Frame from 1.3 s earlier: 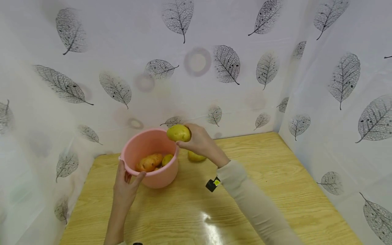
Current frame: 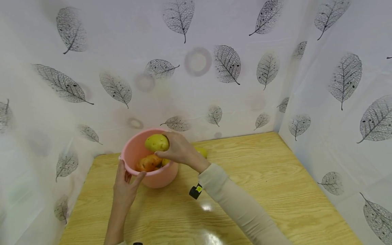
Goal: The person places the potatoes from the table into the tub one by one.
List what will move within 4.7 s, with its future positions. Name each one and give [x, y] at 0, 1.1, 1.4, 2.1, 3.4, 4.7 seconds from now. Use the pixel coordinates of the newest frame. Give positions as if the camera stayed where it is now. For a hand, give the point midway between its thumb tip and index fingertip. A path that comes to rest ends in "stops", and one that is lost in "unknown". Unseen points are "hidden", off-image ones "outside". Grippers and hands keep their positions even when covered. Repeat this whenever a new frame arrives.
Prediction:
yellow potato: [157, 143] [159, 147] [163, 161] stops
right hand: [156, 146] [159, 149] [161, 148] [166, 143] [193, 133] [205, 136]

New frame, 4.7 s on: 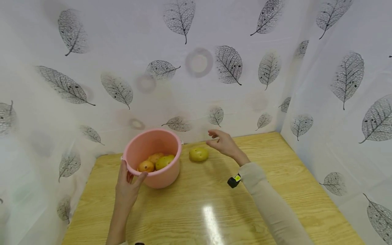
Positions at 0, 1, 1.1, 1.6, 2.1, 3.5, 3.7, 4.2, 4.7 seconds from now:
yellow potato: [198, 154] [198, 154] [198, 154] [198, 154] [197, 154] [198, 152] [199, 152] [201, 148] [203, 140]
right hand: [207, 137] [204, 149] [203, 150] [201, 154] [201, 154] [198, 154] [198, 154] [200, 149] [203, 142]

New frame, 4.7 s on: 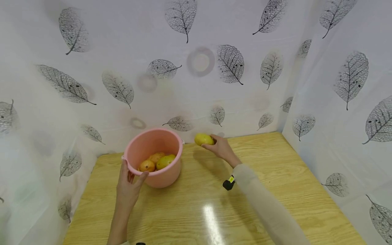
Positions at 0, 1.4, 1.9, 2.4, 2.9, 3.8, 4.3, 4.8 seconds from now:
yellow potato: [204, 140] [207, 123] [204, 125] [190, 127] [176, 131] [153, 140] [148, 144] [150, 151]
right hand: [204, 141] [207, 124] [202, 126] [188, 129] [175, 133] [150, 141] [146, 145] [148, 146]

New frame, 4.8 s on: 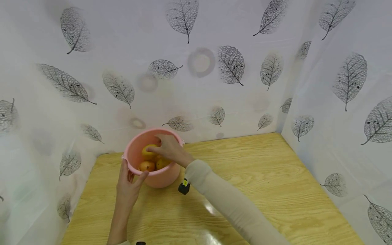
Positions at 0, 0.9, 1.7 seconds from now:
left hand: [134, 163] [136, 164] [116, 169]
right hand: [148, 146] [157, 144] [194, 137]

